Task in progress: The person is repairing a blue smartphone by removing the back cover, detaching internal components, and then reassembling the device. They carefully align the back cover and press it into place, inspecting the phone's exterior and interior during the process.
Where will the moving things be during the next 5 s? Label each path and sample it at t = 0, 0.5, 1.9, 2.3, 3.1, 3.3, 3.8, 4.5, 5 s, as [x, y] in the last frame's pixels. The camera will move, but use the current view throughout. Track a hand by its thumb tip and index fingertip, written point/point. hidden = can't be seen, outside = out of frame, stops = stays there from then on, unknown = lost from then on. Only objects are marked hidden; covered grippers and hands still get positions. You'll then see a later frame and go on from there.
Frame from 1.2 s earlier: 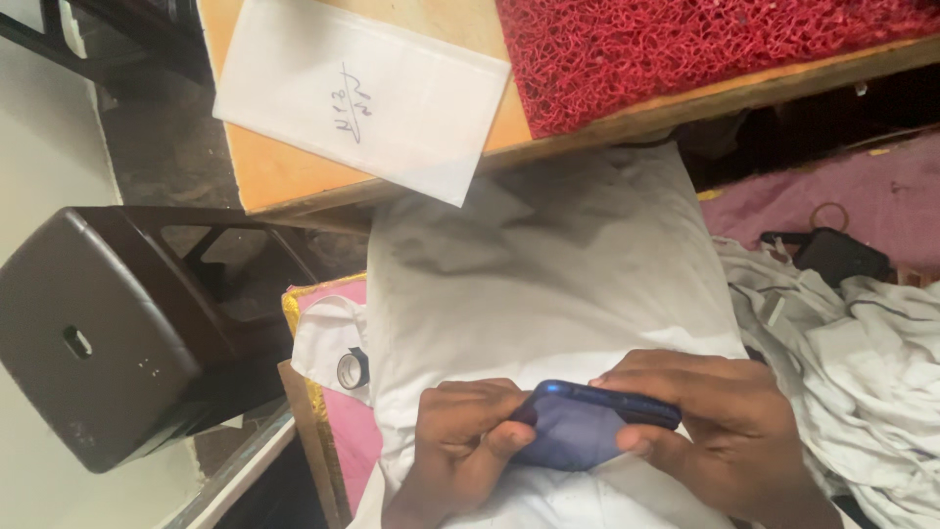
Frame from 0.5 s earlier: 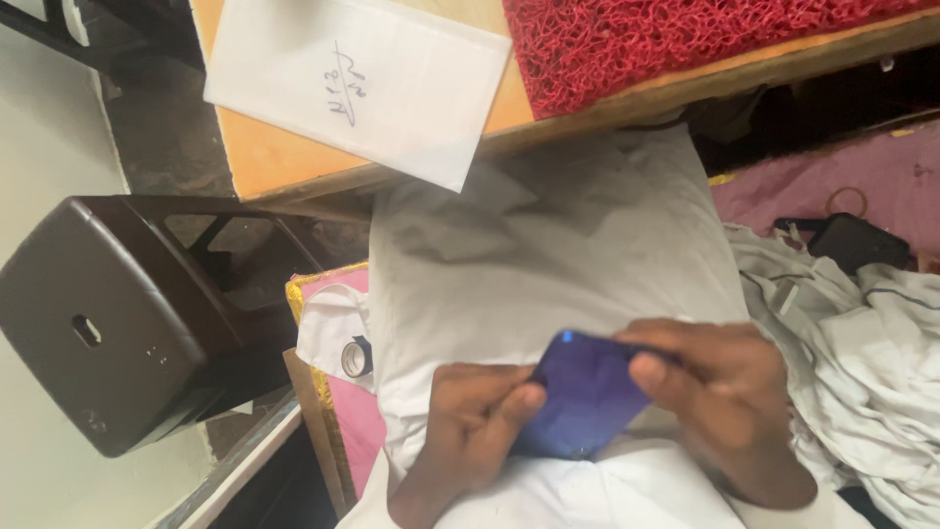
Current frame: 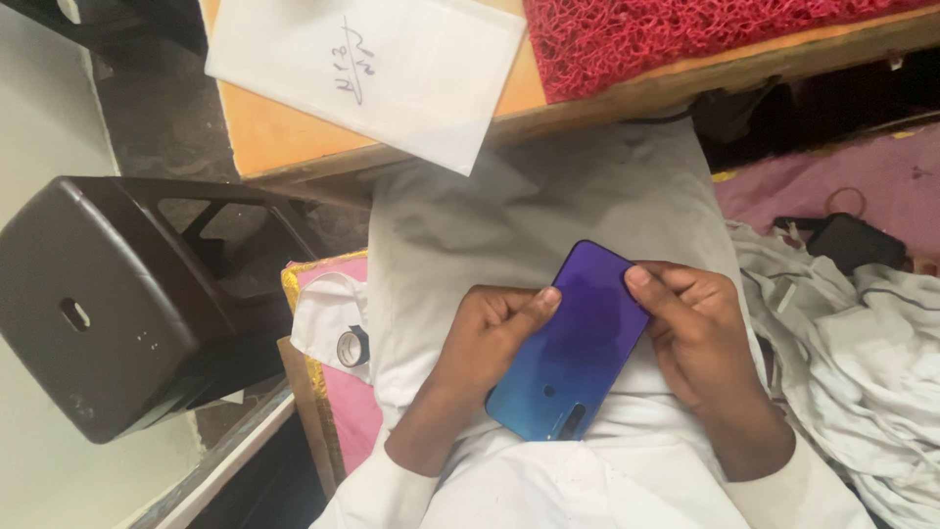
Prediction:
blue smartphone: [570, 342] [576, 336] [571, 316] [572, 325] [626, 358] [640, 353] [649, 342] [567, 228] [529, 70]
blue-purple Redmi back cover: [570, 342] [576, 337] [569, 316] [569, 326] [614, 359] [628, 354] [636, 343] [558, 229] [523, 65]
left hand: [554, 292]/[566, 329] [555, 346]/[571, 312] [532, 362]/[548, 304] [529, 365]/[555, 320] [532, 422]/[566, 343] [545, 426]/[569, 343] [557, 436]/[575, 341] [476, 282]/[544, 169] [453, 70]/outside
right hand: [640, 275]/[613, 275] [636, 278]/[613, 270] [588, 360]/[605, 260] [590, 368]/[597, 286] [661, 431]/[681, 283] [643, 422]/[682, 270] [651, 421]/[697, 268] [683, 331]/[736, 147] [563, 168]/outside

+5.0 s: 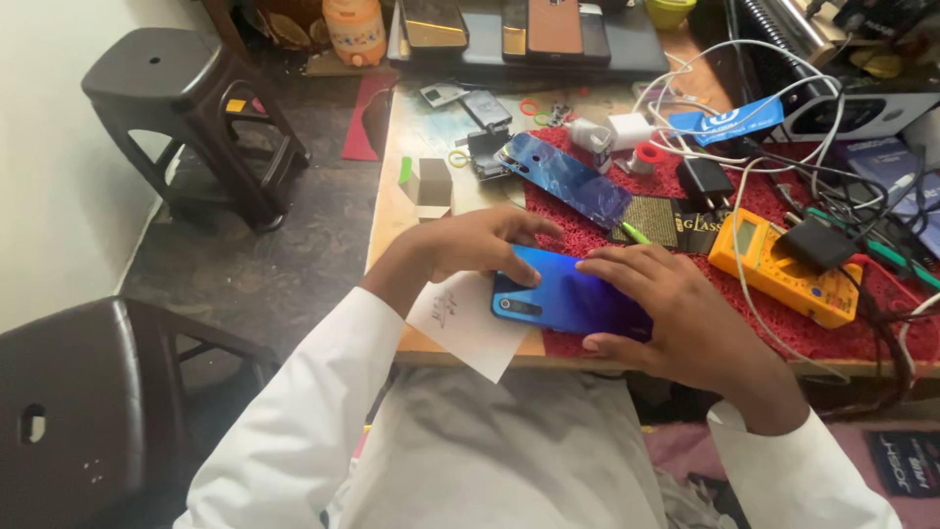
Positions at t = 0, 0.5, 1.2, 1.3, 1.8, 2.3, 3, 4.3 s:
blue smartphone: [573, 294] [573, 271] stops
blue-purple Redmi back cover: [573, 292] [574, 271] [567, 246] [569, 245] [569, 238] [580, 223] [590, 210] [569, 213]
left hand: [538, 284]/[565, 238] [513, 311]/[549, 208] [524, 266]/[545, 205] [523, 255]/[546, 205] [525, 248]/[548, 208] [520, 235]/[541, 208] [511, 228]/[535, 187] [504, 234]/[508, 176]
right hand: [586, 347]/[581, 266] [588, 320]/[583, 244] [619, 266]/[605, 233] [626, 255]/[605, 235] [629, 234]/[614, 214] [624, 247]/[633, 218] [605, 260]/[604, 244] [770, 224]/[778, 211]

